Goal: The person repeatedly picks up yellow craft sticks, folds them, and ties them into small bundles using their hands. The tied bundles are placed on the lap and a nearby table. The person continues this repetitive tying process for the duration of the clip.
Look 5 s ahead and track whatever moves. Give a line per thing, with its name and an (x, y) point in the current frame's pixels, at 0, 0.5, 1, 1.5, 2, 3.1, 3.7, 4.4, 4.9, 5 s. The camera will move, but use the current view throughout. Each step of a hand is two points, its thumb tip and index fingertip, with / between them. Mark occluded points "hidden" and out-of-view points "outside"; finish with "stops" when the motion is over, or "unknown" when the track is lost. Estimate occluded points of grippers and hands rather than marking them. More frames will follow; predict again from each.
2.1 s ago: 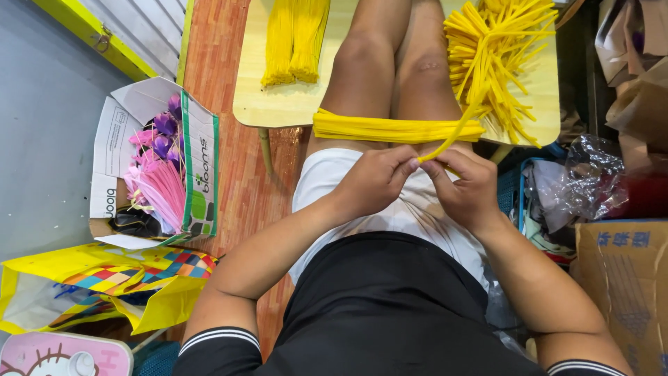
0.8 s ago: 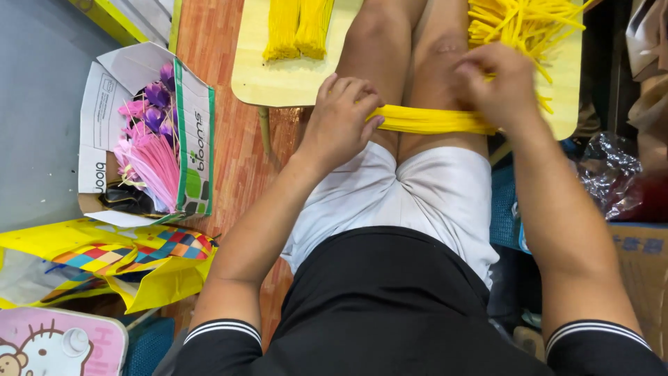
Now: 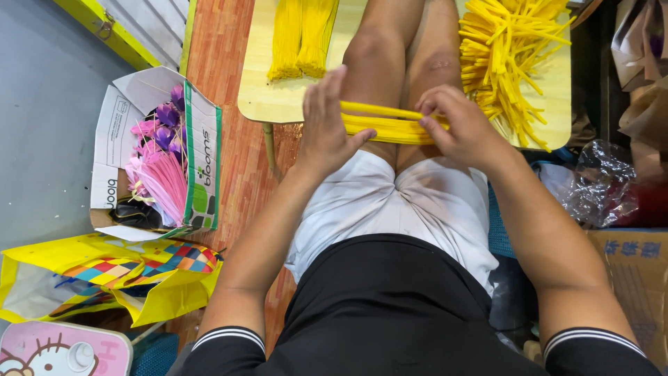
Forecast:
small bunch of yellow pipe cleaners: (395, 129) (400, 133) (399, 162) (397, 131) (392, 126) (424, 134) (421, 135) (409, 141) (390, 181) (388, 180)
left hand: (375, 134)/(342, 71) (359, 62)/(370, 72) (387, 85)/(402, 93) (389, 89)/(412, 103) (383, 76)/(393, 101) (428, 107)/(444, 117) (426, 120)/(433, 144) (417, 123)/(424, 145) (385, 185)/(381, 180) (376, 182)/(376, 181)
right hand: (424, 119)/(427, 116) (413, 154)/(416, 146) (415, 160)/(404, 169) (401, 156)/(401, 178) (397, 170)/(394, 170) (421, 153)/(411, 159) (420, 156)/(418, 151) (407, 158)/(404, 150) (401, 183)/(399, 181) (400, 183)/(400, 180)

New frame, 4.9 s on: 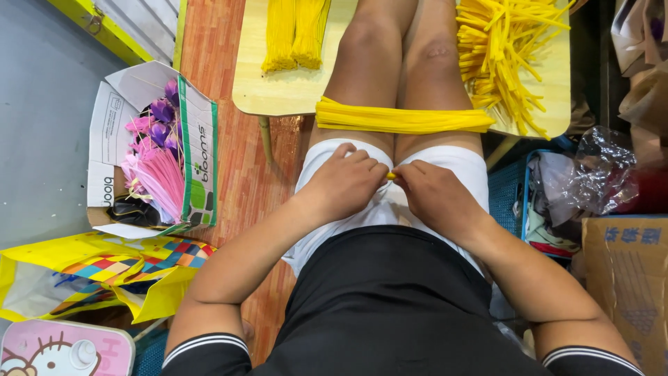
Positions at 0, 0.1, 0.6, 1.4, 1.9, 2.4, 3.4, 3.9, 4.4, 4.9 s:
small bunch of yellow pipe cleaners: (387, 175) (385, 174) (307, 110) (308, 100) (330, 89) (333, 97) (354, 106) (370, 112) (375, 112) (320, 95)
single yellow pipe cleaner: hidden hidden hidden hidden (391, 110) (389, 111) (385, 121) (394, 120) (411, 118) (402, 114)
left hand: (382, 179)/(378, 174) (374, 177)/(373, 176) (302, 121)/(319, 122) (308, 103)/(324, 110) (332, 97)/(349, 94) (337, 100)/(351, 106) (345, 106)/(368, 119) (365, 115)/(382, 129) (379, 111)/(392, 102) (327, 82)/(335, 87)
right hand: (398, 177)/(397, 175) (397, 177)/(398, 174) (369, 126)/(376, 128) (384, 116)/(379, 112) (394, 112)/(393, 108) (391, 113)/(390, 113) (383, 118)/(376, 108) (384, 116)/(376, 110) (390, 114)/(400, 98) (525, 125)/(529, 121)

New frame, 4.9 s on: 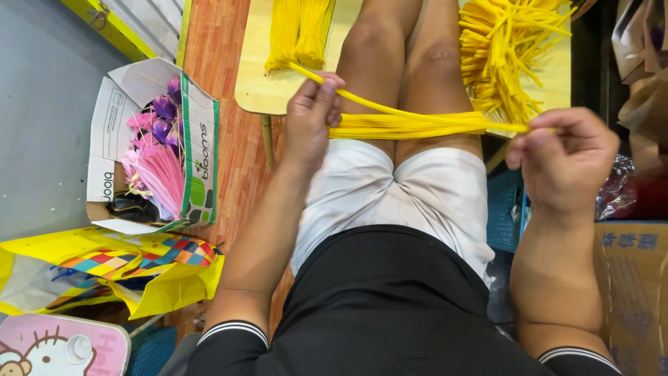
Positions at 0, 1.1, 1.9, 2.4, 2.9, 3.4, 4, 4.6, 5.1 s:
small bunch of yellow pipe cleaners: (326, 94) (425, 145) (380, 141) (383, 126) (405, 107) (405, 122) (405, 139) (410, 151) (418, 157)
single yellow pipe cleaner: (407, 114) (460, 119) (436, 94) (477, 87) (445, 101) (464, 202) (439, 108) (440, 164) (431, 132)
left hand: (333, 80)/(341, 86) (438, 140)/(439, 150) (382, 143)/(380, 149) (384, 132)/(384, 135) (404, 109)/(405, 102) (395, 164)/(401, 166) (400, 141)/(406, 137) (409, 148)/(414, 159) (415, 151)/(418, 160)
right hand: (530, 128)/(533, 124) (554, 53)/(523, 56) (483, 77)/(508, 47) (401, 121)/(412, 121) (428, 101)/(405, 121) (411, 166)/(406, 170) (423, 141)/(418, 132) (432, 143)/(436, 142) (418, 150)/(419, 152)

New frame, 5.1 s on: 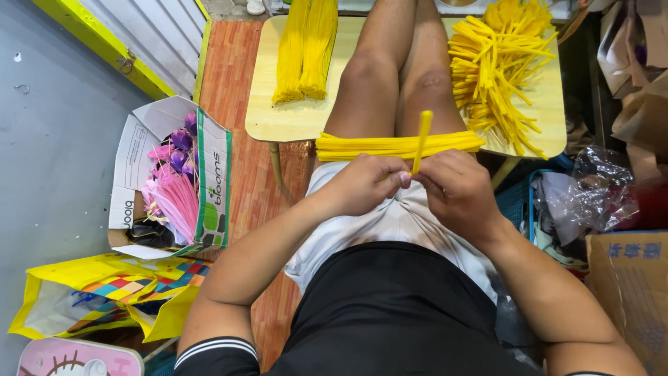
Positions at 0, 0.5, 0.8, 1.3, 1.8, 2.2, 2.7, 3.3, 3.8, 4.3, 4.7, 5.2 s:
small bunch of yellow pipe cleaners: (410, 175) (556, 25) hidden hidden hidden hidden hidden hidden hidden hidden hidden hidden
single yellow pipe cleaner: (421, 151) (554, 35) hidden hidden hidden hidden hidden hidden hidden hidden hidden hidden
small bunch of yellow pipe cleaners: hidden hidden hidden hidden (389, 139) (388, 129) (365, 146) (378, 174) (391, 177) (388, 140) stops
left hand: (408, 169)/(411, 178) (367, 126)/(369, 118) (358, 143)/(359, 137) (352, 154)/(353, 143) (349, 152)/(338, 118) (375, 130)/(360, 107) (368, 146)/(366, 142) (331, 115)/(346, 116) (354, 101)/(365, 112) (379, 110)/(405, 109) (380, 112)/(393, 123) (378, 109)/(380, 122)
right hand: (410, 169)/(411, 170) outside (484, 56)/(487, 54) (387, 152)/(387, 142) (398, 140)/(401, 136) (392, 132)/(394, 129) (481, 52)/(487, 55) (386, 184)/(387, 172) (397, 197)/(394, 200) (396, 172)/(390, 185) (394, 172)/(388, 184) (390, 186)/(384, 175)

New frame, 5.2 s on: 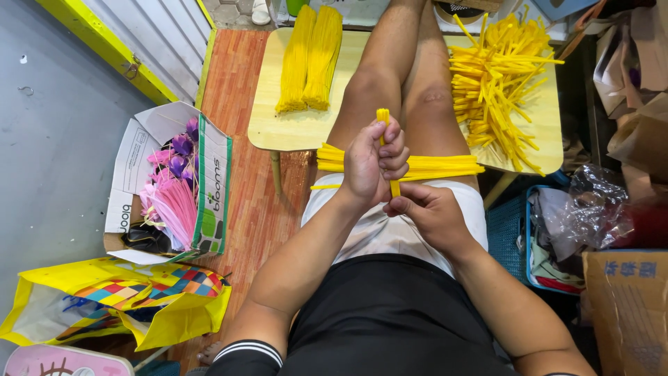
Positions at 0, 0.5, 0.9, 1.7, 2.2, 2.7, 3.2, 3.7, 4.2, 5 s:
small bunch of yellow pipe cleaners: (389, 155) (389, 169) (402, 175) (409, 165) (405, 168) (387, 168) (359, 165) (322, 137) (364, 153) (366, 154)
single yellow pipe cleaner: (376, 186) (376, 186) (376, 186) (376, 186) (376, 186) (376, 186) (376, 188) (414, 200) (404, 182) (406, 184)
left hand: (385, 123)/(387, 137) (386, 117)/(382, 132) (401, 128)/(397, 142) (413, 148)/(420, 158) (408, 149)/(412, 157) (390, 158)/(397, 151) (355, 166)/(362, 179) (320, 137)/(338, 146) (361, 158)/(383, 160) (363, 159)/(383, 164)
right hand: (394, 199)/(388, 188) (415, 185)/(406, 171) (412, 182)/(398, 186) (413, 175)/(417, 180) (403, 182)/(401, 186) (397, 180)/(397, 174) (363, 201)/(355, 193) (383, 182)/(380, 180) (408, 181)/(404, 177) (411, 181)/(407, 178)

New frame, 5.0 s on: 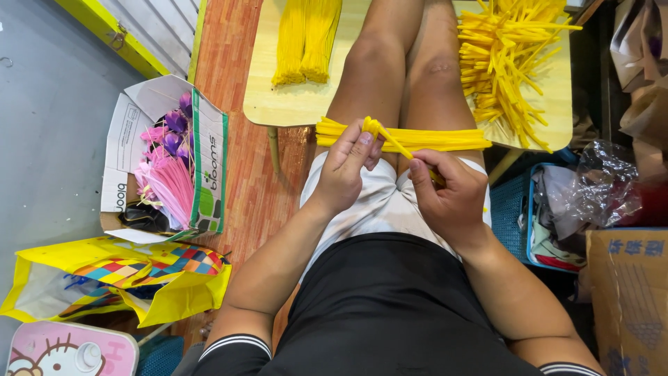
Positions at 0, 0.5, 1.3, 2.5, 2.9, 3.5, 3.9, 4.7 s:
small bunch of yellow pipe cleaners: (369, 128) (395, 147) (394, 145) (387, 147) (348, 124) (409, 167) (404, 162) (427, 165)
single yellow pipe cleaner: (413, 160) (429, 173) (431, 167) (422, 166) (428, 144) (423, 202) (444, 132) (468, 137)
left hand: (366, 134)/(387, 139) (385, 144)/(404, 156) (393, 146)/(404, 163) (389, 145)/(407, 132) (352, 118)/(364, 128) (421, 172)/(423, 182) (421, 153)/(436, 154) (429, 162)/(434, 174)
right hand: (417, 157)/(413, 154) (408, 151)/(406, 146) (414, 155)/(422, 140) (410, 161)/(423, 153) (518, 149)/(516, 144) (416, 144)/(412, 132) (483, 91)/(473, 90) (554, 64)/(544, 72)

